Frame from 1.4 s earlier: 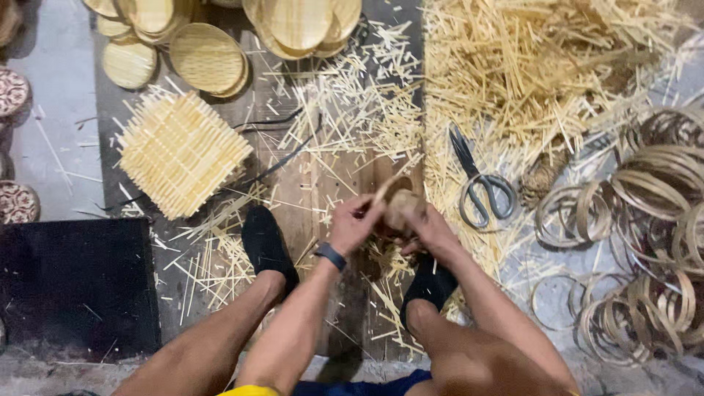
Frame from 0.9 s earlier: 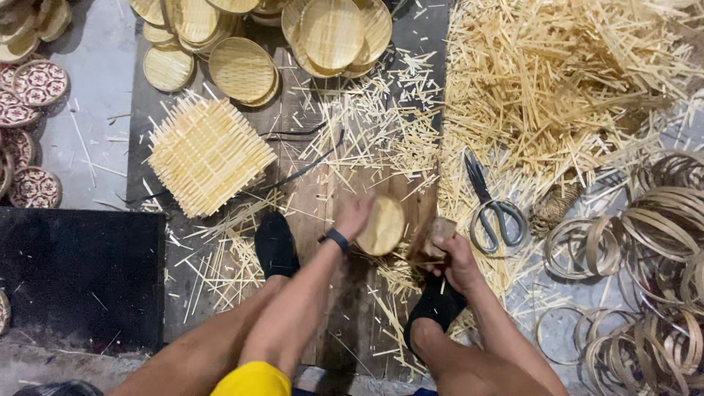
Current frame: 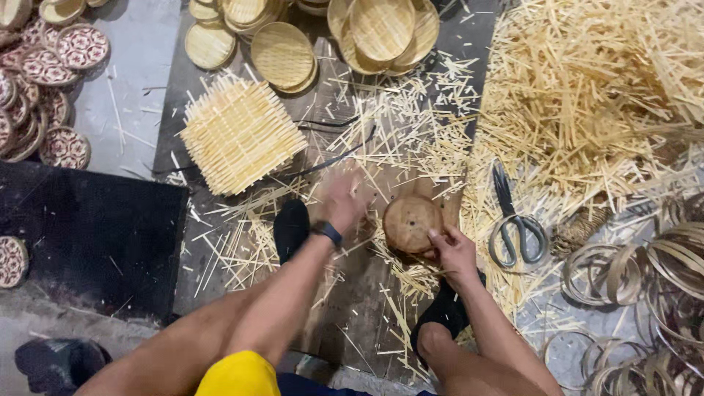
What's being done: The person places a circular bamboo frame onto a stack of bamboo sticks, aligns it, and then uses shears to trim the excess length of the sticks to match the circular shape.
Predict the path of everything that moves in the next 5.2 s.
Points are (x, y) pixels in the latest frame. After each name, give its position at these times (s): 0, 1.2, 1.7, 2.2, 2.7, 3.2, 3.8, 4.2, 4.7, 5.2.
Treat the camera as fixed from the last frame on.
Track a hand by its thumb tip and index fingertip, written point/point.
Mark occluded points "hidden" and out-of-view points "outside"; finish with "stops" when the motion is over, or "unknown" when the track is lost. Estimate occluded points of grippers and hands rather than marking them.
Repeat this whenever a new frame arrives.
woven bamboo stick mat: (241, 133) (421, 220) (426, 220) (432, 230) stops
circular bamboo frame: hidden hidden hidden hidden hidden (466, 349) (435, 260) (433, 256) (427, 220) (423, 218)
left hand: (367, 185)/(358, 167) (392, 223)/(375, 200) (387, 220)/(382, 211) (365, 197)/(345, 178) (464, 198)/(463, 205) (418, 217)/(423, 275) (416, 200)/(413, 218) (413, 197)/(407, 218) (398, 206)/(395, 199) (395, 208)/(391, 201)
right hand: (430, 231)/(432, 226) (440, 233)/(449, 238) (463, 232)/(472, 229) (539, 238)/(547, 230) (523, 255)/(524, 248) (427, 285)/(442, 280) (486, 226)/(475, 251) (482, 216)/(471, 243) (460, 222)/(464, 218) (455, 221)/(462, 217)

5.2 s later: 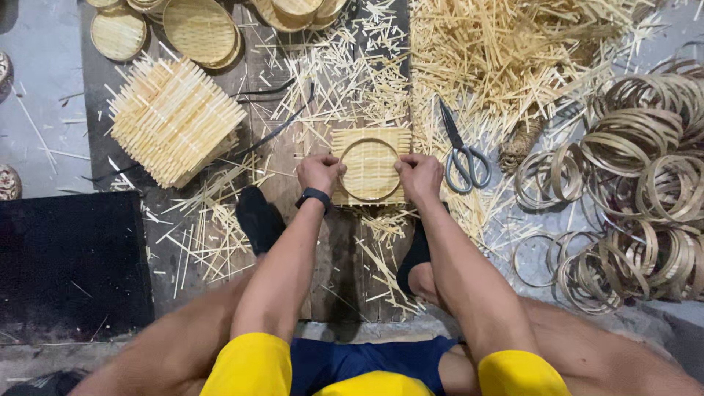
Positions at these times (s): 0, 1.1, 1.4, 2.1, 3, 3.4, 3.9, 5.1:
large metal shears: (461, 150) (461, 150) (461, 150) (461, 150) (461, 150) (447, 162) (438, 180) (424, 173)
round wooden mold with handle: hidden hidden hidden hidden (356, 176) (360, 167) (369, 167) (377, 174)
woven bamboo stick mat: (371, 166) (371, 166) (371, 166) (371, 166) (361, 158) (366, 145) (372, 138) (377, 149)
circular bamboo frame: (370, 169) (372, 177) (384, 177) (379, 179) (356, 175) (360, 167) (366, 163) (371, 175)
left hand: (341, 167)/(336, 161) (344, 177)/(336, 172) (382, 147)/(381, 140) (374, 145)/(371, 146) (354, 204)/(354, 195) (380, 177)/(371, 156) (381, 188)/(366, 150) (379, 187)/(375, 154)
right hand: (398, 163)/(404, 158) (398, 171)/(403, 166) (371, 199)/(371, 214) (394, 162)/(398, 165) (463, 192)/(472, 185) (452, 193)/(461, 179) (419, 198)/(432, 201) (438, 188)/(448, 178)

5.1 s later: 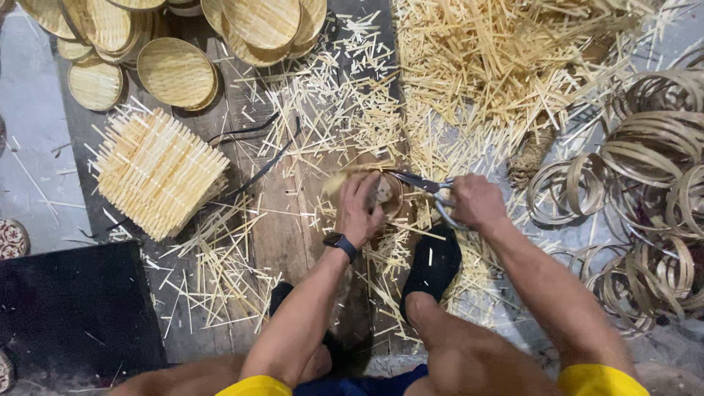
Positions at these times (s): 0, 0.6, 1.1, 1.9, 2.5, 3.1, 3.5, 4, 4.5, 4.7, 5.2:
large metal shears: (431, 187) (427, 184) (427, 182) (431, 179) (433, 179) (479, 163) (476, 171) stops
round wooden mold with handle: (380, 192) (381, 195) (381, 189) (383, 189) (382, 190) (378, 195) (384, 209) (380, 197) (390, 208) (393, 208) (409, 214)
woven bamboo stick mat: (372, 172) (375, 173) (378, 172) (383, 172) (382, 175) (385, 181) (387, 184) (381, 197) (371, 190) (383, 185) (219, 85)
circular bamboo frame: (373, 194) (378, 193) (379, 189) (381, 188) (380, 188) (377, 190) (387, 194) (381, 198) (371, 190) (382, 185) (218, 85)
left hand: (381, 206)/(374, 172) (394, 212)/(398, 188) (387, 216)/(400, 198) (380, 210)/(379, 172) (384, 213)/(399, 186) (371, 178)/(359, 163) (374, 182)/(376, 175) (357, 209)/(363, 209) (368, 200)/(363, 191) (373, 190)/(374, 180) (166, 104)/(193, 99)
right hand: (450, 200)/(461, 187) (440, 201)/(461, 183) (446, 193)/(457, 180) (446, 194)/(460, 178) (446, 194)/(464, 176) (471, 187)/(503, 172) (408, 196)/(410, 196) (404, 207)/(405, 212) (401, 206)/(405, 202) (384, 215)/(395, 202) (427, 209)/(414, 210)

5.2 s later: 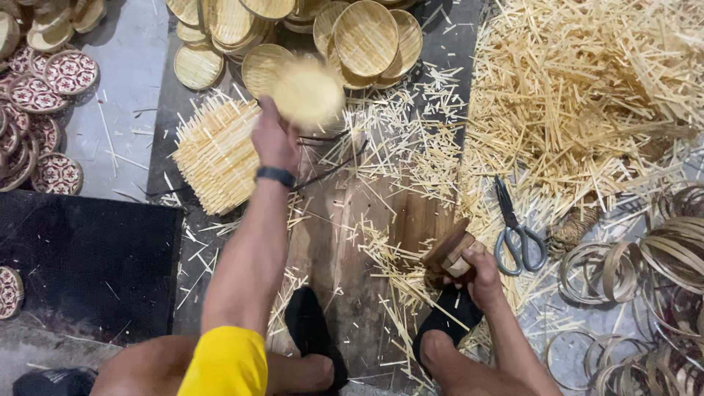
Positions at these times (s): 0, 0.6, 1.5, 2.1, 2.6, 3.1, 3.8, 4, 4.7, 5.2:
round wooden mold with handle: (451, 251) (423, 233) (408, 229) hidden hidden hidden hidden hidden hidden hidden
woven bamboo stick mat: (307, 93) (303, 64) stops
circular bamboo frame: (307, 93) (303, 64) stops
woven bamboo stick mat: hidden (237, 151) (260, 119) (414, 232) (412, 240) (418, 249) (421, 248) (421, 248) (414, 237) (412, 230)
woven bamboo stick mat: hidden hidden (245, 132) (374, 172) stops
left hand: (266, 98)/(285, 99) (409, 225)/(401, 213) (275, 149)/(271, 154) (389, 229)/(377, 216) (384, 233)/(379, 217) (406, 239)/(407, 203) (411, 243)/(409, 213) (412, 240)/(409, 212) (389, 229)/(373, 212) (380, 230)/(364, 220)
right hand: (469, 251)/(454, 249) (451, 231)/(435, 234) (452, 230)/(447, 232) (436, 242)/(443, 243) (444, 244)/(461, 241) (422, 251)/(443, 204) (454, 215)/(454, 213) (453, 219)/(454, 216) (444, 258)/(447, 254) (437, 240)/(443, 241)

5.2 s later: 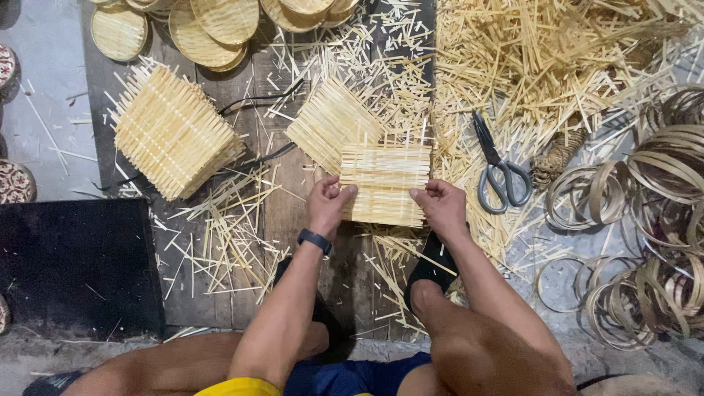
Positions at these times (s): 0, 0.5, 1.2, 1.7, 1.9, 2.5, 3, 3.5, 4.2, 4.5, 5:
woven bamboo stick mat: (384, 185) (386, 180) (393, 183) (395, 199) stops
circular bamboo frame: hidden hidden (614, 192) (629, 223) (540, 248) (415, 376) (400, 288) (402, 256) (406, 187) (402, 181) (400, 178)
left hand: (353, 191)/(335, 182) (377, 214)/(372, 216) (375, 212)/(371, 217) (432, 262)/(426, 256) (461, 217)/(467, 195) (376, 255)/(396, 296) (352, 212)/(384, 237) (368, 188)/(367, 213) (374, 182)/(370, 172) (370, 179)/(365, 171) (369, 175)/(363, 171)
right hand: (413, 191)/(419, 192) (413, 187)/(422, 183) (593, 207)/(598, 202) (618, 239)/(617, 233) (627, 312)/(606, 301) (402, 331)/(404, 317) (400, 243)/(410, 221) (455, 224)/(458, 263) (438, 186)/(447, 183) (435, 179)/(442, 172) (432, 178)/(437, 173)

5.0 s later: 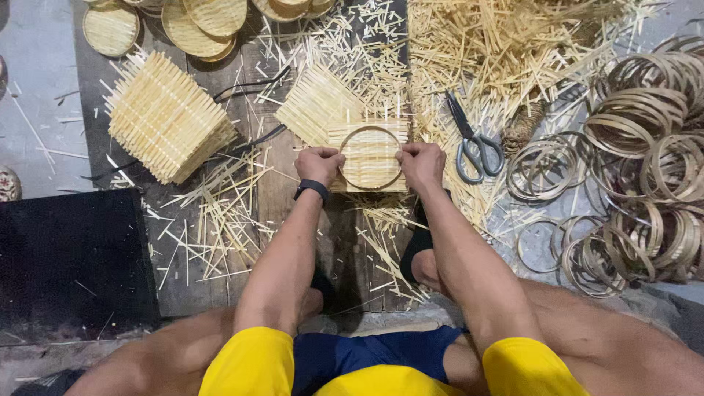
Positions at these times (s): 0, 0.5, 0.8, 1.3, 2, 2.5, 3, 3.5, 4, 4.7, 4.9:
large metal shears: (472, 140) (472, 140) (472, 140) (472, 140) (472, 140) (472, 140) (472, 140) (472, 140) (472, 140) (449, 162) (446, 173)
round wooden mold with handle: hidden hidden hidden hidden hidden hidden hidden hidden (365, 170) (376, 153) (377, 155)
woven bamboo stick mat: (370, 155) (370, 155) (370, 155) (370, 155) (370, 155) (370, 155) (370, 155) (370, 155) (369, 155) (378, 127) (379, 130)
circular bamboo frame: (371, 157) (373, 166) (373, 167) (373, 163) (371, 164) (378, 163) (377, 165) (371, 172) (366, 172) (374, 151) (375, 154)
left hand: (341, 157)/(335, 154) (345, 163)/(337, 169) (344, 164)/(332, 174) (343, 165)/(326, 159) (343, 163)/(337, 160) (379, 133)/(378, 129) (372, 131)/(372, 130) (370, 141)/(365, 138) (359, 199)/(374, 190) (395, 177)/(396, 143) (390, 184)/(393, 145)
right hand: (399, 154)/(404, 149) (400, 164)/(406, 163) (402, 165)/(406, 168) (403, 160)/(410, 154) (400, 158)/(404, 155) (371, 187)/(373, 203) (394, 145)/(402, 149) (389, 141)/(398, 153) (495, 156)/(503, 155) (449, 189)/(453, 185) (435, 190)/(454, 194)

